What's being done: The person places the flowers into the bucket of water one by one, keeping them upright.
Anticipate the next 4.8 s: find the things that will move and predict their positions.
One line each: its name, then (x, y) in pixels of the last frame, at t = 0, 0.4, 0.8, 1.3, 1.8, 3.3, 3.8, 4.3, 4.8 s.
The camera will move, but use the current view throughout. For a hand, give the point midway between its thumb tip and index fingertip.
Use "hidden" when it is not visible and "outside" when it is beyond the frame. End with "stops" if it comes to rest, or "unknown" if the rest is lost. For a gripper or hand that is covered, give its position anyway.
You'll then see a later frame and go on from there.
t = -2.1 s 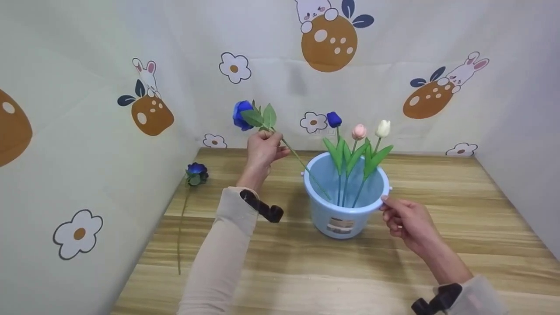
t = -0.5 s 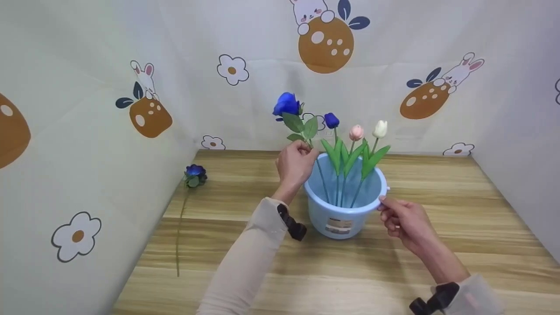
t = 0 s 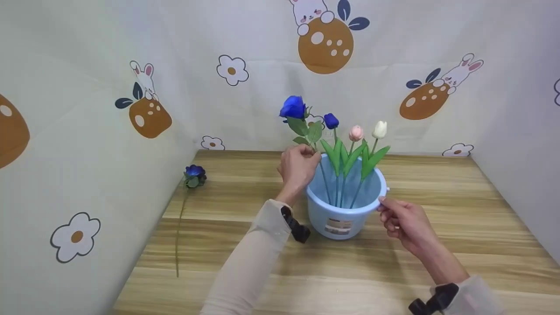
bright blue rose with green leaves: (312, 142) (314, 140) (314, 141) (316, 142) (321, 146) (322, 152) (322, 151) (325, 152) (324, 155)
left hand: (315, 156) (316, 156) (318, 156) (320, 157) (323, 162) (319, 167) (319, 168) (321, 160) (288, 151)

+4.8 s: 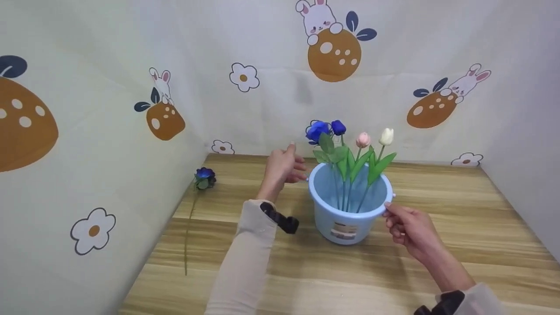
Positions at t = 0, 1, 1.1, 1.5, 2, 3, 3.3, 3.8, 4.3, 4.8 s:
dark blue rose with long thin stem: (192, 211) (192, 211) (192, 211) (192, 211) (192, 211) (194, 208) (196, 207) (200, 203) (217, 185) (234, 172)
left hand: (295, 156) (213, 180) (206, 184) (187, 194) (183, 201) (192, 210) (194, 208) (200, 204) (217, 191) (234, 177)

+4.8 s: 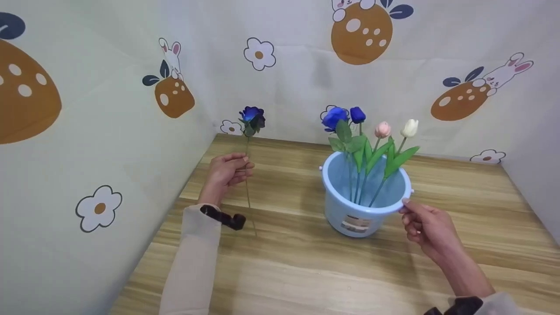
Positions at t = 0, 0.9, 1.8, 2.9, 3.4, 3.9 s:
dark blue rose with long thin stem: (246, 156) (257, 151) (267, 147) (284, 137) (292, 134) (303, 135)
left hand: (244, 161) (255, 151) (264, 144) (280, 136) (288, 135) (301, 137)

